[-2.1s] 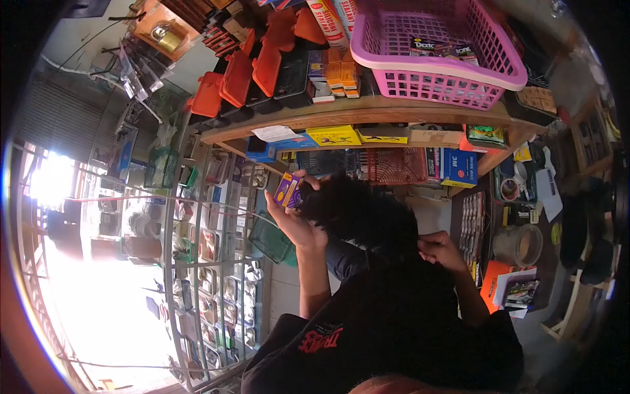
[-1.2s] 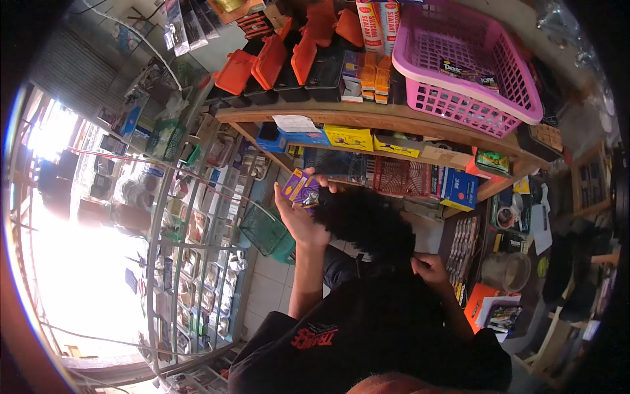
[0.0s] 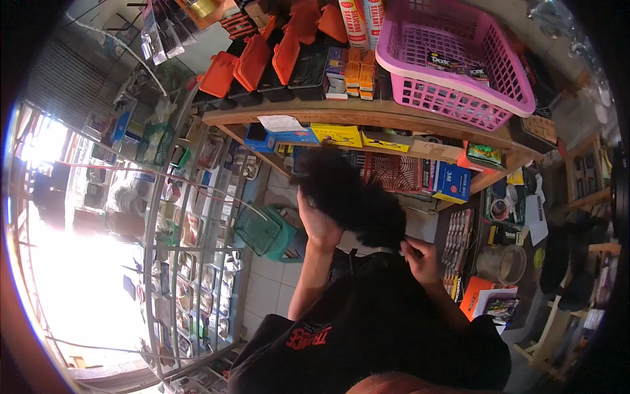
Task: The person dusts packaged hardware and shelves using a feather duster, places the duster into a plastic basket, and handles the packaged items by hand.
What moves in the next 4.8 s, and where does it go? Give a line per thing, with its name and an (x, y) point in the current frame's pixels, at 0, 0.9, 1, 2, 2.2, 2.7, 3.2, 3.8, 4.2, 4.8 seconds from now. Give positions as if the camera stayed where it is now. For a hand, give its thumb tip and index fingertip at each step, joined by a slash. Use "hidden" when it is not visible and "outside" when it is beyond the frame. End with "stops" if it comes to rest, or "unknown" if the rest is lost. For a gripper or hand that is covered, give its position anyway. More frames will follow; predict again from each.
black feather duster with red handle: (360, 205) (340, 219) (336, 219) (323, 201) (316, 201) (313, 201) (308, 174) (304, 190) (300, 181) (297, 187)
left hand: (304, 185)/(329, 166) (308, 191)/(330, 179) (307, 192)/(327, 179) (300, 195)/(320, 177) (288, 195)/(309, 175) (300, 192)/(317, 173) (292, 195)/(308, 177) (286, 202)/(312, 182) (291, 205)/(319, 191) (281, 203)/(303, 187)
right hand: (403, 243)/(403, 247) (403, 275)/(390, 240) (403, 274)/(389, 245) (378, 255)/(378, 244) (375, 256)/(372, 242) (381, 244)/(371, 239) (374, 236)/(374, 215) (377, 233)/(358, 244) (379, 235)/(363, 248) (371, 233)/(359, 238)

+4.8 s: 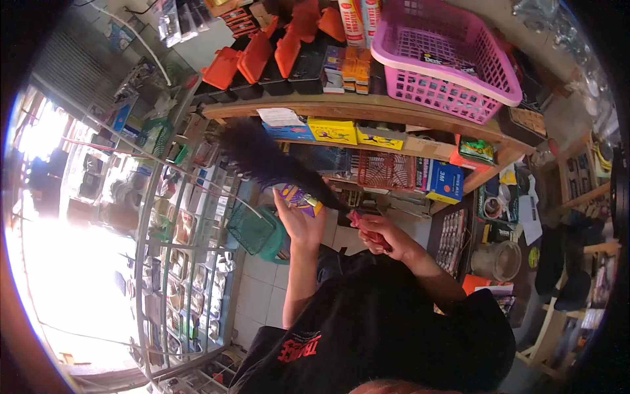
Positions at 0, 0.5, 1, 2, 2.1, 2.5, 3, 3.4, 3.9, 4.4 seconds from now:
black feather duster with red handle: (293, 173) (298, 171) (302, 164) (296, 167) (295, 166) (297, 154) (309, 162) (325, 136) (298, 163) (293, 170)
purple and yellow padlock pack: (302, 200) (298, 196) (302, 194) (310, 199) (310, 199) (315, 191) (325, 202) (321, 191) (318, 204) (307, 209)
left hand: (277, 187)/(299, 172) (275, 187)/(298, 174) (279, 183)/(300, 168) (284, 181)/(309, 164) (284, 182)/(310, 166) (291, 174)/(317, 166) (311, 174)/(333, 168) (291, 181)/(317, 173) (297, 179)/(322, 171) (285, 188)/(308, 183)
right hand: (366, 219)/(353, 226) (354, 221)/(345, 240) (356, 211)/(344, 235) (345, 221)/(356, 207) (345, 220)/(354, 209) (355, 213)/(347, 222) (366, 217)/(357, 243) (359, 220)/(353, 221) (354, 230)/(352, 226) (346, 230)/(337, 238)

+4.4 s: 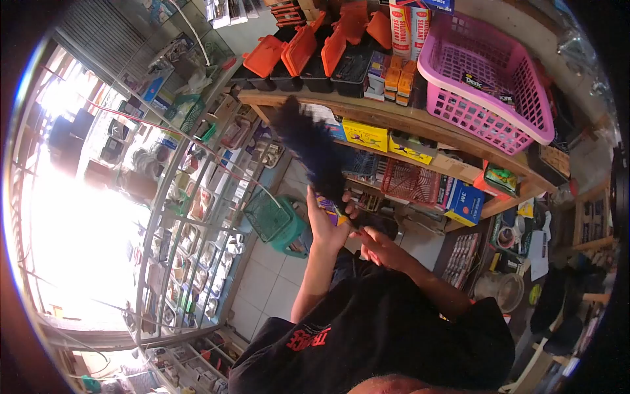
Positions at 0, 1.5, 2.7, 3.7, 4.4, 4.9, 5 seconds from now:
black feather duster with red handle: (323, 169) (313, 169) (328, 218) (337, 209) (456, 161) (537, 63) (522, 70)
purple and yellow padlock pack: (332, 210) (327, 204) hidden hidden (342, 180) (405, 180) (415, 174)
left hand: (314, 186)/(337, 186) (306, 186)/(332, 182) (267, 189)/(284, 170) (269, 188)/(294, 168) (323, 168)/(340, 171) (403, 166)/(410, 168) (414, 160)/(420, 162)
right hand: (365, 236)/(355, 242) (371, 216)/(358, 240) (397, 250)/(393, 236) (394, 250)/(388, 245) (499, 246)/(499, 230) (569, 149)/(562, 116) (549, 126)/(554, 101)

